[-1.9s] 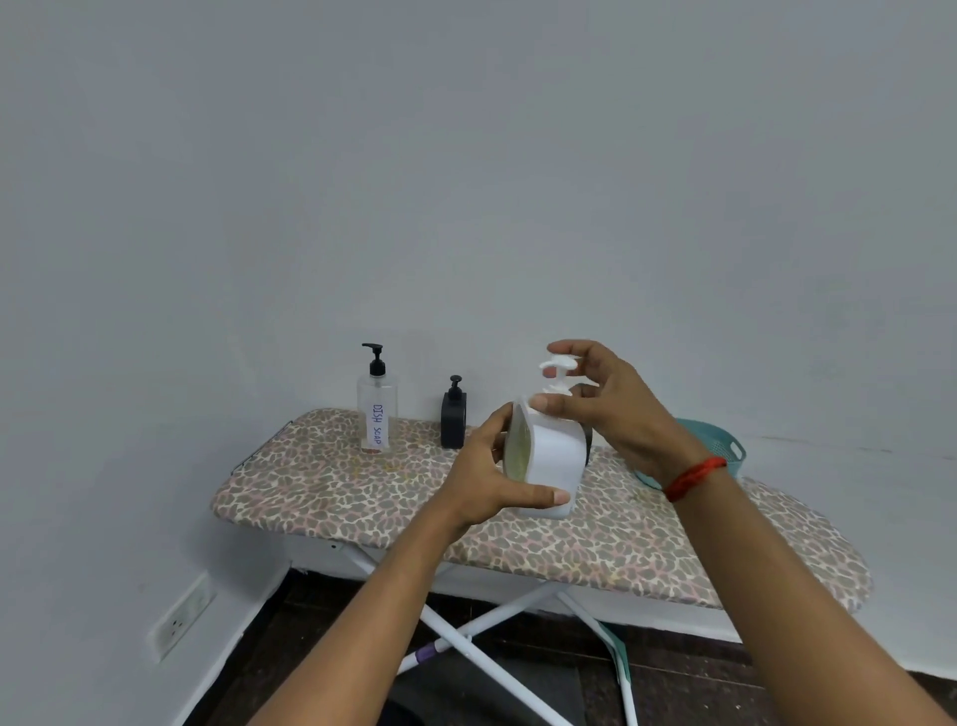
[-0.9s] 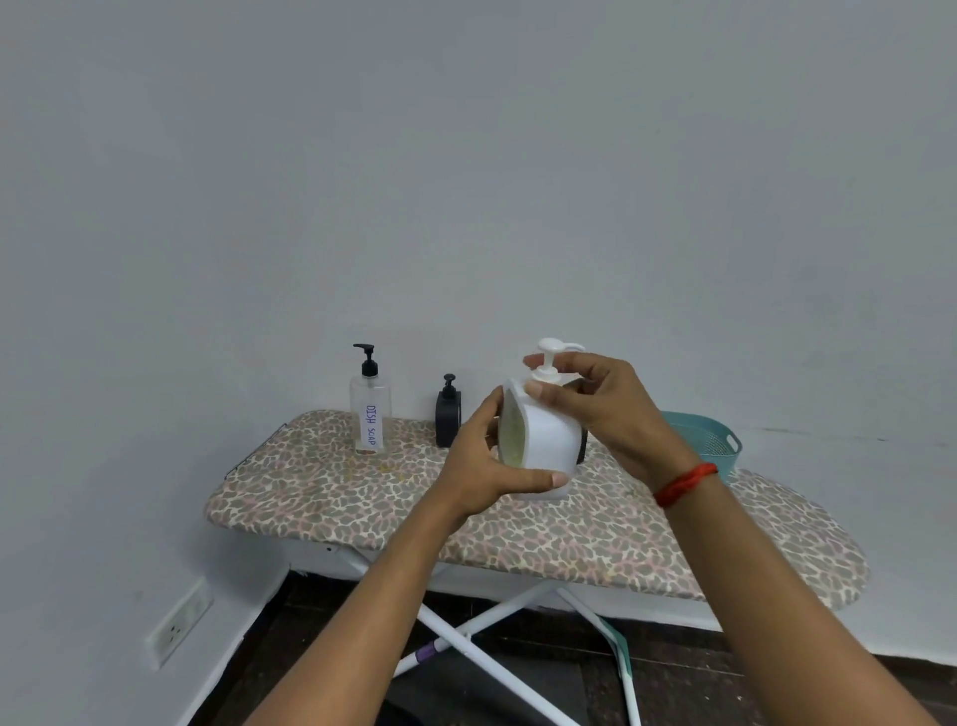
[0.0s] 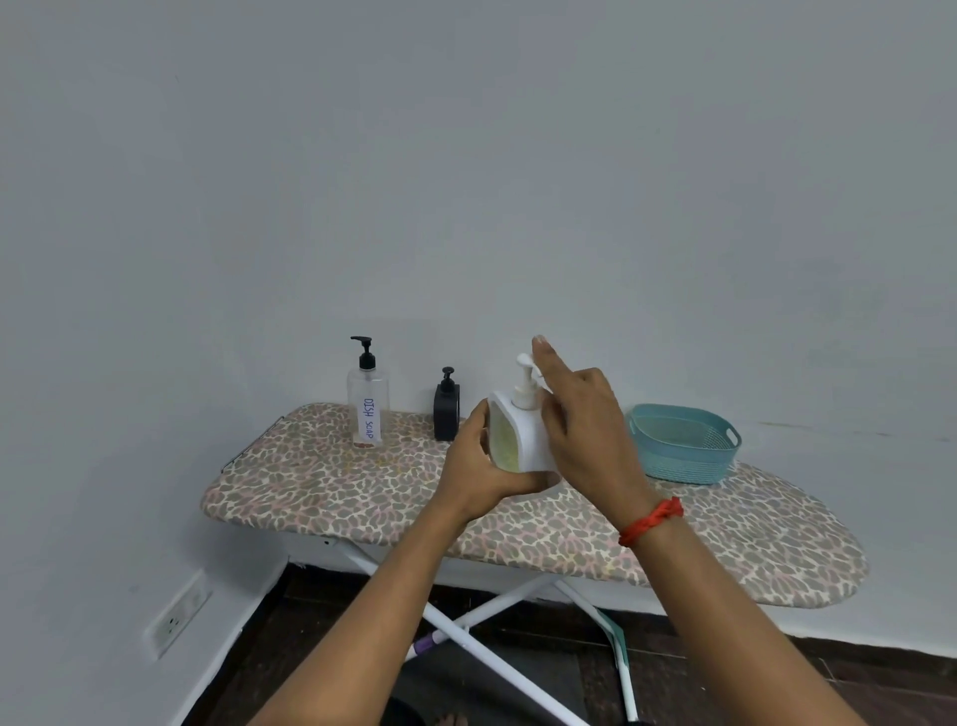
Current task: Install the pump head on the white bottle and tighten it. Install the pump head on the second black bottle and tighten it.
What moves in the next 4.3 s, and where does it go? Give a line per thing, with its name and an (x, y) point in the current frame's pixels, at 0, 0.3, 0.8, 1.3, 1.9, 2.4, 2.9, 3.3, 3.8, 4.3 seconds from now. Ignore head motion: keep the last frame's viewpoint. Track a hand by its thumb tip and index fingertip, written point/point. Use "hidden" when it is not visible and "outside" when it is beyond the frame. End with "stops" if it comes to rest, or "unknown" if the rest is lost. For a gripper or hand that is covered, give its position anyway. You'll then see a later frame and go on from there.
white soap dispenser bottle: (519, 436) (518, 455) (503, 480) (500, 450) (501, 422) stops
white pump head: (528, 379) (519, 400) (506, 433) (505, 409) (505, 385) stops
black soap dispenser bottle: (576, 432) (576, 432) (576, 432) (576, 432) (576, 432) (576, 432) (577, 431) (514, 479) (501, 487) (503, 490)
left hand: (555, 475)/(522, 408) (539, 494)/(501, 420) (518, 506)/(498, 452) (506, 476)/(488, 452) (502, 441)/(493, 428) (505, 505)/(503, 488) (520, 502)/(489, 469) (529, 506)/(471, 450) (516, 505)/(472, 460) (517, 506)/(474, 463)
right hand: (548, 394)/(542, 337) (581, 419)/(577, 398) (566, 493)/(562, 490) (562, 499)/(561, 495) (561, 500)/(560, 494) (560, 427)/(602, 431) (576, 423)/(580, 429) (515, 476)/(522, 466) (533, 427)/(546, 433) (540, 436)/(547, 438)

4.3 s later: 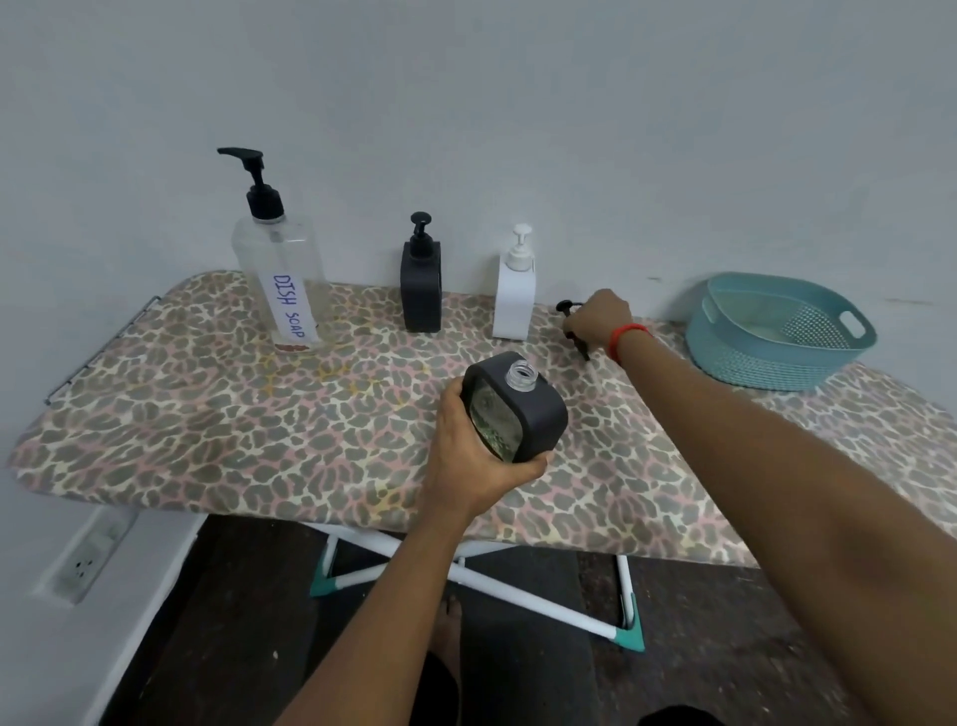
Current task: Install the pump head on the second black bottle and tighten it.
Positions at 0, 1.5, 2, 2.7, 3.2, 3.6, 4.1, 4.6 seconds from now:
black soap dispenser bottle: (514, 409) (790, 309) hidden hidden hidden hidden hidden hidden
left hand: (549, 457)/(473, 380) outside/(707, 188) unknown

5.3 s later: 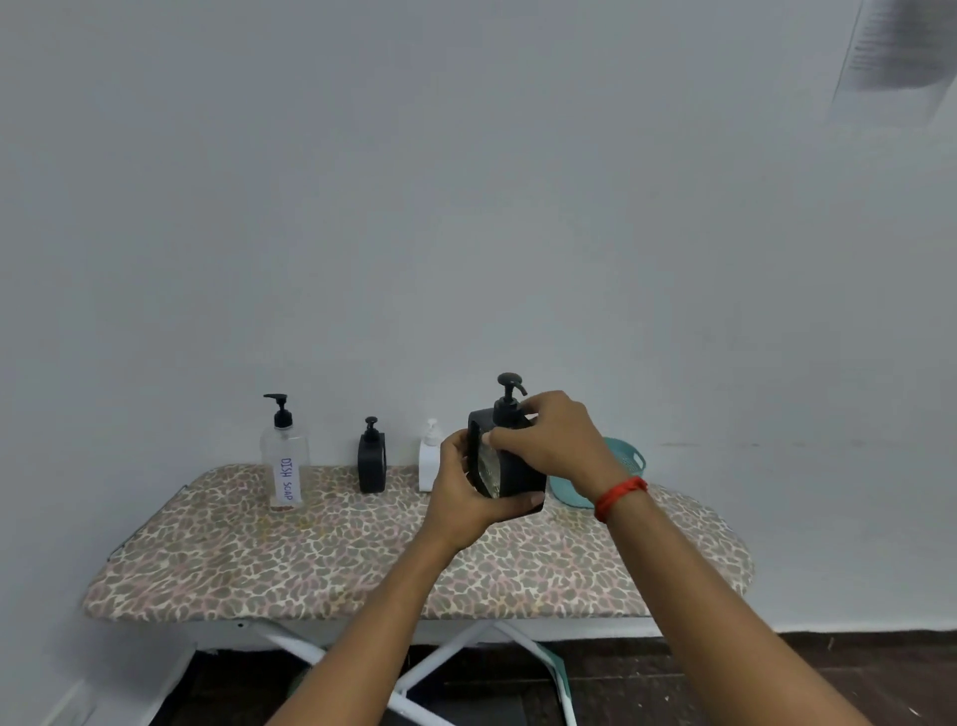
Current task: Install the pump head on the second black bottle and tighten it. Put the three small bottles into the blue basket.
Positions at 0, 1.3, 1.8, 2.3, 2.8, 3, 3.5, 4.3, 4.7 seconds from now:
white soap dispenser bottle: (429, 466) (429, 466) (429, 466) (429, 466) (433, 469) (447, 457) (577, 401) (596, 463) (596, 464)
white pump head: (432, 430) (432, 430) (432, 430) (432, 430) (435, 427) (452, 416) (587, 366) (598, 436) (592, 436)
black soap dispenser bottle: (505, 457) (569, 460) stops
black pump head: (510, 397) (573, 437) stops
left hand: (533, 505)/(483, 438) (520, 529)/(492, 501) (520, 529)/(492, 503) (432, 532)/(402, 509) (412, 533)/(384, 507) (429, 533)/(399, 506) (546, 534)/(518, 504) stops
right hand: (488, 431)/(505, 422) (560, 451)/(568, 454) (568, 446)/(592, 441) (445, 444)/(468, 448) (419, 444)/(436, 445) (434, 433)/(452, 436) (568, 380)/(588, 373) (584, 450)/(595, 457) (583, 469)/(589, 455)

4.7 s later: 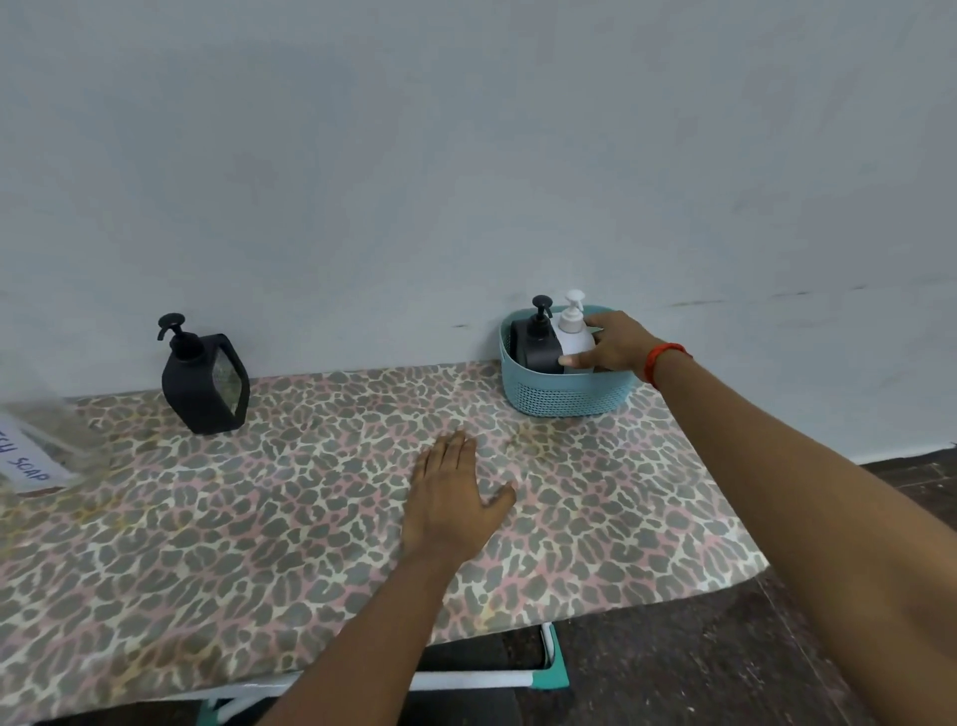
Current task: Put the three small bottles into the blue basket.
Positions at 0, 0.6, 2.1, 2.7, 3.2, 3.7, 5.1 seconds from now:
black soap dispenser bottle: (206, 385) (206, 385) (353, 316) (632, 274) (612, 338) (612, 338) (592, 343)
left hand: (510, 475)/(466, 426) (509, 475)/(466, 428) (366, 497)/(320, 446) (521, 474)/(476, 424) (520, 475)/(477, 423) (520, 473)/(478, 423) (53, 518)/outside
right hand: (558, 365)/(566, 337) (565, 341)/(600, 321) (318, 296)/(348, 287) (618, 252)/(634, 247) (594, 328)/(608, 332) (594, 366)/(617, 333) (117, 483)/(129, 421)

